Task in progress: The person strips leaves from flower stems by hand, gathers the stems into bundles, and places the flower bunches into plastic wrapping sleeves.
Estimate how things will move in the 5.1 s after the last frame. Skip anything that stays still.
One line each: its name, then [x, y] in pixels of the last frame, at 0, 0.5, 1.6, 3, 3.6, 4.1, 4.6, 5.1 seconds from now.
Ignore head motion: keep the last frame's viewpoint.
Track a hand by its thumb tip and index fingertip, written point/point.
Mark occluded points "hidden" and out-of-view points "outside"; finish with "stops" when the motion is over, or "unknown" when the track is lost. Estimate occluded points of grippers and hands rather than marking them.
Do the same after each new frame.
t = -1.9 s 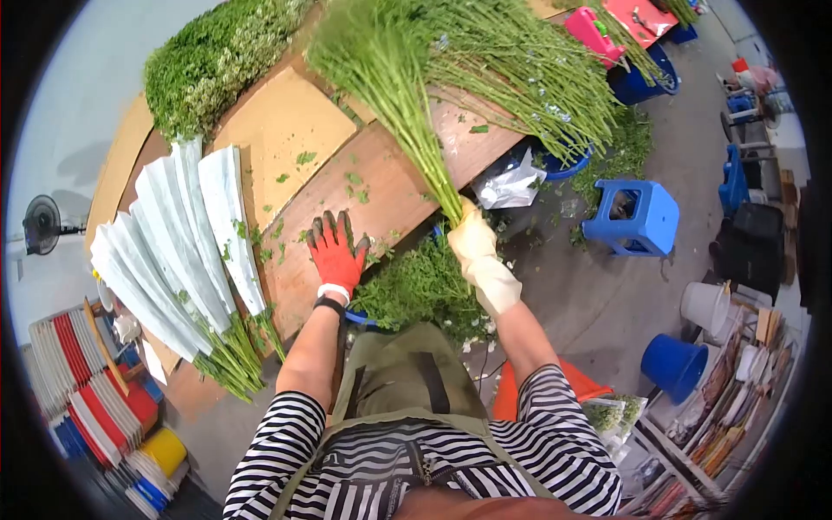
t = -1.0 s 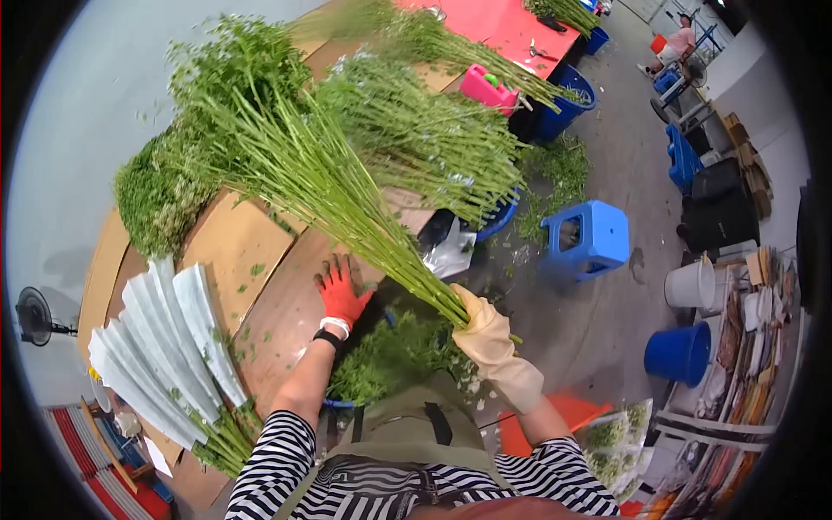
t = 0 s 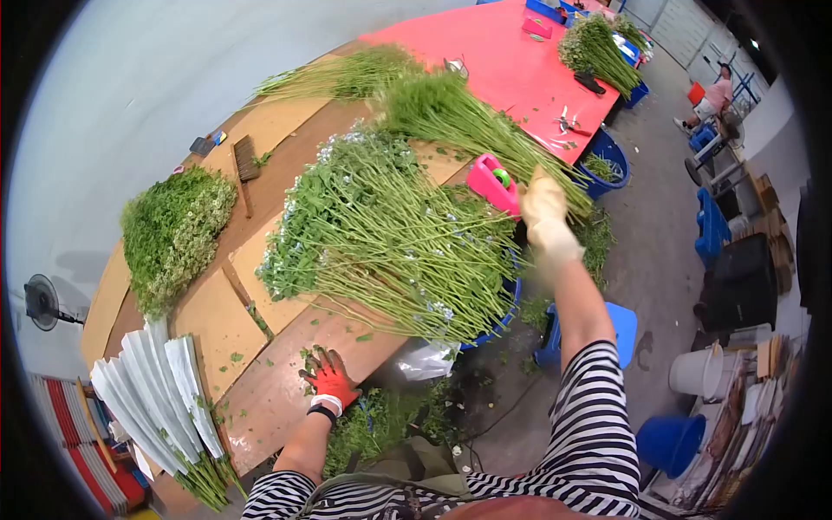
bundle of stripped green stems: [478, 130] [530, 220] stops
left hand: [363, 394]/[329, 351] [363, 393]/[331, 351] [276, 442]/[257, 417] [280, 435]/[258, 405] [280, 433]/[265, 408] [271, 417]/[262, 398] [323, 459]/[318, 438] [368, 493]/[377, 475]
right hand: [521, 187]/[538, 174] [446, 257]/[453, 232] [359, 498]/[376, 488] [315, 409]/[321, 401] [322, 438]/[325, 431] outside outside outside

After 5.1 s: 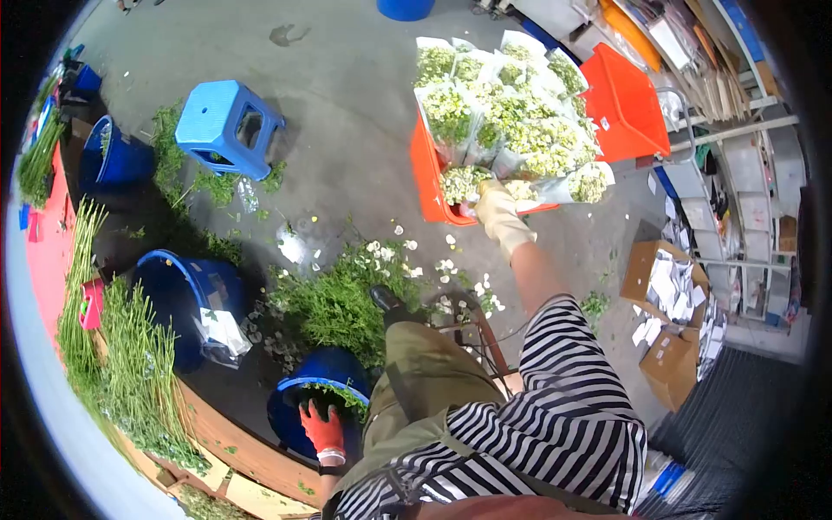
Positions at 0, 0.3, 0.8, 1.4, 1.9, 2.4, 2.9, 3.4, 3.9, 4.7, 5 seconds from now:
daisy bunch 1: hidden [482, 184] [345, 489] [246, 507] [268, 473] [262, 467] stops
daisy bunch 2: hidden [463, 184] outside outside outside [262, 517] [268, 489] [270, 490] [267, 491] [265, 502] [266, 510]
daisy bunch in clear sleeve: hidden [450, 187] outside outside outside outside [280, 507] [282, 505] [278, 506] [280, 519] outside
white plastic flower sleeve 1: hidden [478, 208] outside [268, 503] [259, 476] [251, 469] stops
white plastic flower sleeve 2: hidden hidden hidden hidden outside [256, 518] [261, 494] [261, 495] [260, 495] [263, 503] [263, 510]
left hand: [334, 409]/[310, 399] [338, 406]/[311, 396] [399, 387]/[314, 356] [325, 488]/[280, 495] [299, 500]/[305, 505] [285, 480]/[265, 488] [285, 470]/[266, 474] stops
right hand: [476, 203]/[481, 190] [496, 194]/[493, 180] outside outside outside [419, 370]/[416, 361] unknown

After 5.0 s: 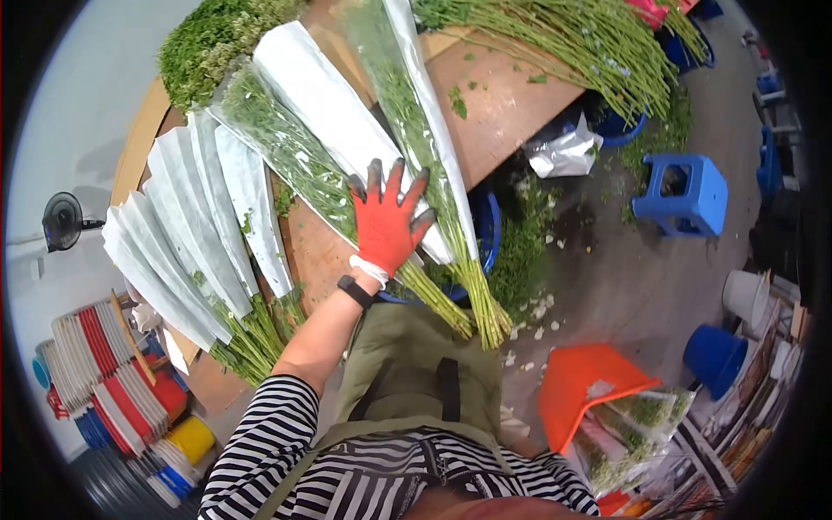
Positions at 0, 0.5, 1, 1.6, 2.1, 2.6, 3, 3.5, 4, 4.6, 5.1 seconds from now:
daisy bunch 1: [422, 143] [422, 143] [423, 150] [405, 186] [387, 166] [397, 182] [407, 230] [384, 269] [387, 270] [379, 327] [400, 305]
daisy bunch 2: [345, 130] [330, 150] [335, 194] stops
daisy bunch in clear sleeve: [312, 175] [284, 225] [287, 303] stops
white plastic flower sleeve 1: [416, 117] [416, 117] [417, 116] [403, 142] [390, 121] [397, 130] [408, 175] [388, 197] [396, 196] [412, 247] [433, 221]
white plastic flower sleeve 2: [335, 117] [326, 132] [330, 163] stops
left hand: [427, 213]/[424, 173] [425, 254]/[417, 221] [398, 359]/[391, 339] [398, 326]/[418, 328] [368, 302]/[381, 299] [361, 305]/[349, 287] [386, 345]/[412, 343] [386, 374]/[391, 379] [393, 374]/[395, 381] [346, 434]/[348, 421] [355, 425]/[356, 411]

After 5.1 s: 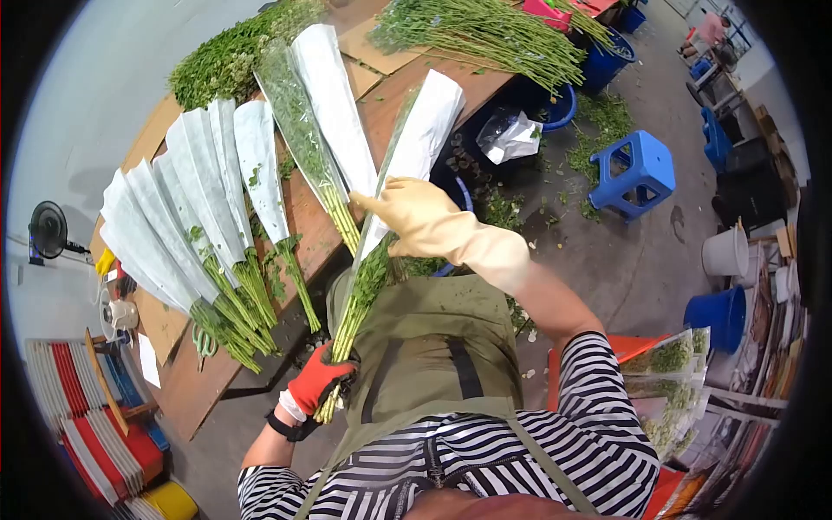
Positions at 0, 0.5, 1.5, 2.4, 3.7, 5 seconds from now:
daisy bunch 1: [397, 201] [409, 197] [342, 181] [378, 222] [388, 117] [388, 117]
daisy bunch 2: [338, 117] [338, 117] [338, 117] [338, 117] [338, 117] [339, 178]
white plastic flower sleeve 1: [416, 149] [430, 152] [554, 175] [548, 198] hidden hidden
white plastic flower sleeve 2: [335, 107] [335, 107] [335, 107] [335, 107] [335, 107] [328, 141]
left hand: [356, 366]/[356, 353] [364, 377]/[361, 356] [274, 365]/[254, 346] [267, 387]/[258, 367] [383, 214]/[360, 208] [369, 265]/[375, 269]
right hand: [398, 239]/[388, 217] [388, 236]/[390, 233] [560, 198]/[561, 192] [594, 185]/[590, 189] [472, 194]/[451, 204] [362, 233]/[361, 193]

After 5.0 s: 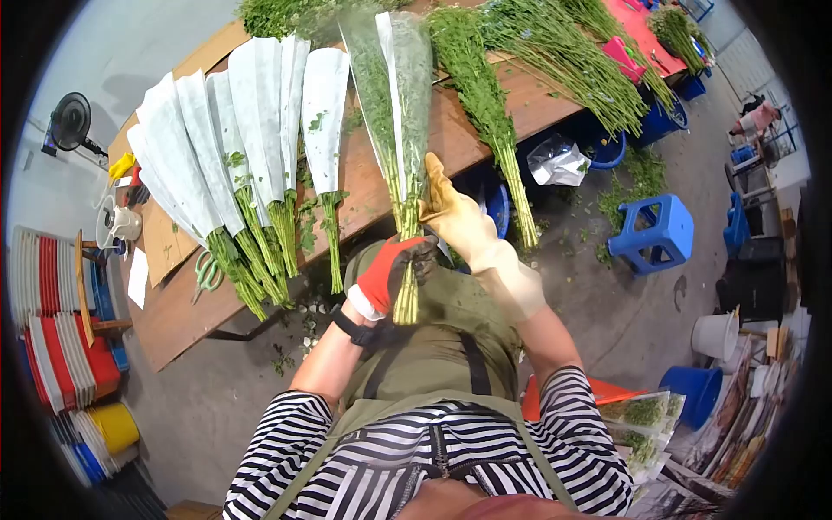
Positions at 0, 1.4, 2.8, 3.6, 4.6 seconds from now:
daisy bunch 2: [411, 149] [448, 168] [480, 207] [500, 198] [513, 198]
white plastic flower sleeve 2: [410, 110] [480, 151] [489, 199] [492, 197] [547, 160]
left hand: [426, 241]/[430, 247] [360, 357]/[358, 322] [378, 353]/[377, 317] [381, 345]/[374, 300] [385, 316]/[383, 284]
right hand: [425, 209]/[433, 171] [441, 213]/[435, 154] [468, 234]/[474, 209] [434, 309]/[417, 271] [439, 207]/[442, 205]

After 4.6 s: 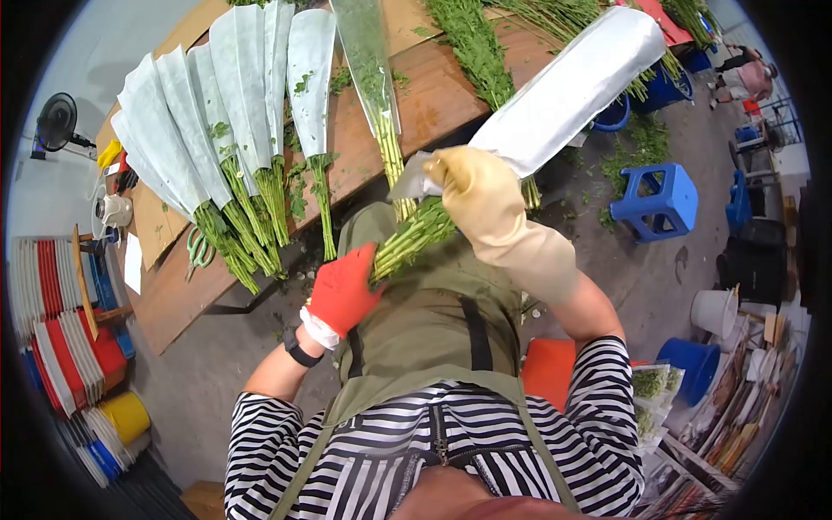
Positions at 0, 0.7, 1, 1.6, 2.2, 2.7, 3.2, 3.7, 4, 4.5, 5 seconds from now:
daisy bunch 2: [514, 156] [374, 178] [407, 174] [414, 189] [439, 184] [437, 189] [429, 50] stops
daisy bunch in clear sleeve: [374, 91] [374, 91] [374, 91] [374, 91] [374, 91] [374, 91] [374, 91] [374, 91] [372, 73] [357, 73] [357, 73]
white plastic flower sleeve 2: [559, 104] [536, 117] [549, 134] [528, 146] [569, 130] [643, 176] [591, 180] [586, 155] [529, 111] [441, 150] [468, 127]
left hand: [379, 283]/[375, 250] [239, 297]/[230, 274] [254, 280]/[248, 257] [269, 294]/[264, 277] [273, 286]/[270, 263] [257, 300]/[249, 277] [431, 160]/[423, 157] [404, 157]/[378, 146] [414, 164]/[366, 161] [412, 156]/[433, 135] [445, 175]/[446, 152]
right hand: [432, 165]/[435, 164] [668, 157]/[659, 165] [554, 109]/[594, 95] [517, 137]/[545, 134] [588, 115]/[594, 103] [675, 177]/[680, 173] [628, 171]/[630, 167] [604, 160]/[613, 151] [533, 146]/[535, 125] [434, 169]/[431, 138] [448, 158]/[476, 121]

